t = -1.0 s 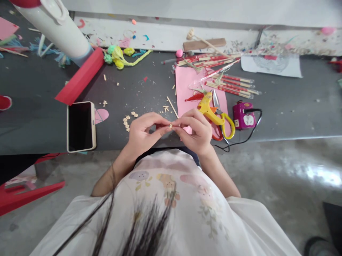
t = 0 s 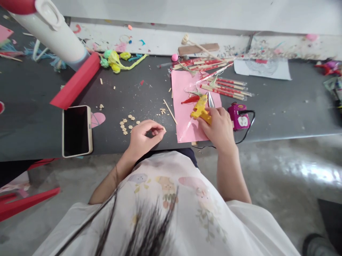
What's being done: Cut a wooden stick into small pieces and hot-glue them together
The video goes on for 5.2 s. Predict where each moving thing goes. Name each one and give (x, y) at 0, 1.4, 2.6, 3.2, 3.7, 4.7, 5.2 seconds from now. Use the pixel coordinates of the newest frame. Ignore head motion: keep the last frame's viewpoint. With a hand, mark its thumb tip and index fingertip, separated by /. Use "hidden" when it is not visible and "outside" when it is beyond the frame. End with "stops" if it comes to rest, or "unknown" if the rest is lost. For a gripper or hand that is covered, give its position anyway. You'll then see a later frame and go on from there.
yellow hot glue gun: (201, 110) (230, 110) (197, 129) stops
small cluster of glued wooden pieces: (165, 131) (163, 124) (160, 121) (160, 123) stops
left hand: (162, 132)/(163, 131) (161, 125)/(161, 124) stops
right hand: (197, 119)/(203, 110) (224, 119)/(214, 118) (201, 142)/(190, 146) (199, 144)/(189, 143) (198, 144)/(190, 146) (199, 144)/(191, 146) (200, 144)/(189, 142)

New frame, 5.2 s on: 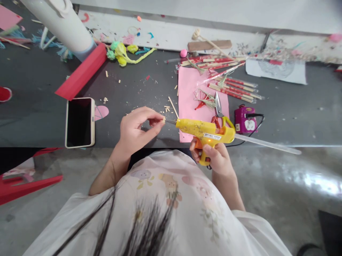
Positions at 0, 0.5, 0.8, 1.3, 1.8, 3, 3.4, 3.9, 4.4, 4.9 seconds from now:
yellow hot glue gun: (203, 132) (212, 128) (197, 118) (189, 106) (182, 103) stops
small cluster of glued wooden pieces: (164, 121) (159, 115) (157, 116) (152, 116) (146, 117) (149, 109) (150, 111) (152, 115) stops
tiny cut piece of wooden stick: hidden hidden hidden hidden hidden (170, 100) (160, 111) (156, 116) stops
left hand: (162, 122)/(163, 121) (158, 119)/(159, 118) (156, 119)/(157, 118) (151, 120)/(152, 118) (146, 120)/(146, 118) (148, 111)/(148, 110) (150, 113)/(150, 113) (152, 118)/(153, 117) stops
right hand: (204, 146)/(192, 142) (206, 138)/(206, 132) (208, 124)/(204, 117) (197, 115)/(199, 102) (164, 111)/(165, 113) (169, 90)/(166, 102) (159, 113)/(160, 113) (158, 117)/(157, 116) stops

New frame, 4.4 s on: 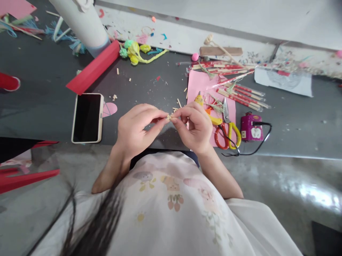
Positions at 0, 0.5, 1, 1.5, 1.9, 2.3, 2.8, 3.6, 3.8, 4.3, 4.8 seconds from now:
right hand: (173, 119)/(172, 118) (173, 119)/(172, 119) (173, 119)/(173, 119) (172, 119)/(172, 120) (170, 119)/(171, 118) (169, 118)/(169, 116) (167, 119)/(166, 117) (172, 123)/(169, 120) (172, 124)/(167, 121) (205, 119)/(207, 107) (205, 119)/(206, 109)

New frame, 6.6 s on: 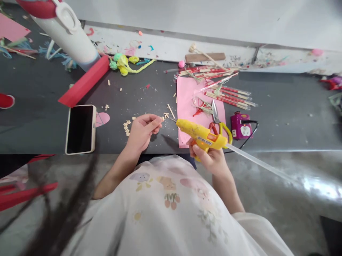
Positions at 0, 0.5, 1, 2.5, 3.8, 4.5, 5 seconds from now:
yellow hot glue gun: (201, 135) (200, 137) (201, 137) (200, 139) (190, 113) (184, 113) (184, 113)
small cluster of glued wooden pieces: (163, 119) (166, 121) (167, 121) (165, 124) (150, 119) (143, 119) (144, 119)
left hand: (163, 119)/(161, 122) (167, 121)/(164, 125) (167, 122)/(164, 126) (166, 124)/(163, 126) (150, 119)/(149, 121) (144, 120)/(143, 122) (144, 119)/(143, 122)
right hand: (194, 146)/(188, 145) (193, 148)/(188, 149) (193, 148)/(189, 149) (192, 150)/(189, 152) (199, 119)/(200, 112) (164, 118)/(166, 119) (167, 118)/(167, 119)

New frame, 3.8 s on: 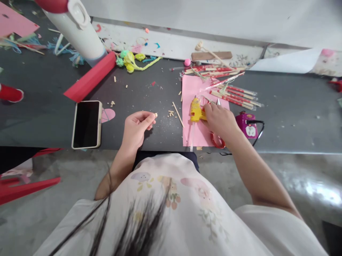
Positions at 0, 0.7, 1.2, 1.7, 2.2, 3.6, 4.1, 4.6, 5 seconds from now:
small cluster of glued wooden pieces: (156, 115) (149, 116) (150, 116) (157, 118) (163, 121) (164, 125) stops
tiny cut piece of wooden stick: hidden hidden hidden (172, 119) (167, 124) (166, 125) hidden hidden hidden
left hand: (157, 115)/(155, 117) (150, 116)/(149, 118) (150, 115)/(149, 118) (156, 118)/(156, 121) (162, 121)/(161, 124) (164, 125)/(162, 128) (163, 122)/(163, 123) (163, 124)/(165, 124) (163, 127)/(165, 125)
right hand: (203, 117)/(205, 111) (169, 116)/(171, 117) (172, 115)/(172, 117) (171, 120)/(172, 121) (171, 126)/(169, 125) (168, 127)/(164, 122) (167, 126)/(165, 122) (166, 127)/(165, 123) (166, 129)/(166, 125)

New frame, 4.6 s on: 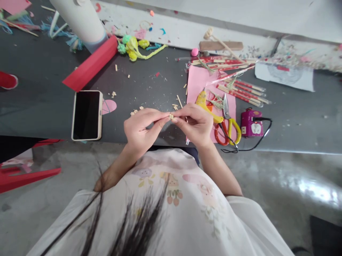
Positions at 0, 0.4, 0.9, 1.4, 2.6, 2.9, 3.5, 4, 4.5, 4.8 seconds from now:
left hand: (168, 117)/(170, 118) (168, 120)/(170, 118) (168, 120)/(170, 118) (170, 119)/(173, 117) (173, 117)/(176, 118) (172, 119)/(176, 120) (172, 122)/(169, 125) (169, 122)/(166, 125) (167, 119)/(164, 121) (166, 119)/(164, 121)
right hand: (171, 120)/(171, 116) (171, 123)/(171, 118) (171, 123)/(171, 119) (172, 120)/(172, 117) (177, 118)/(176, 113) (176, 118)/(174, 114) (174, 125)/(171, 120) (183, 123)/(180, 117) (208, 118)/(209, 110) (207, 118)/(207, 112)

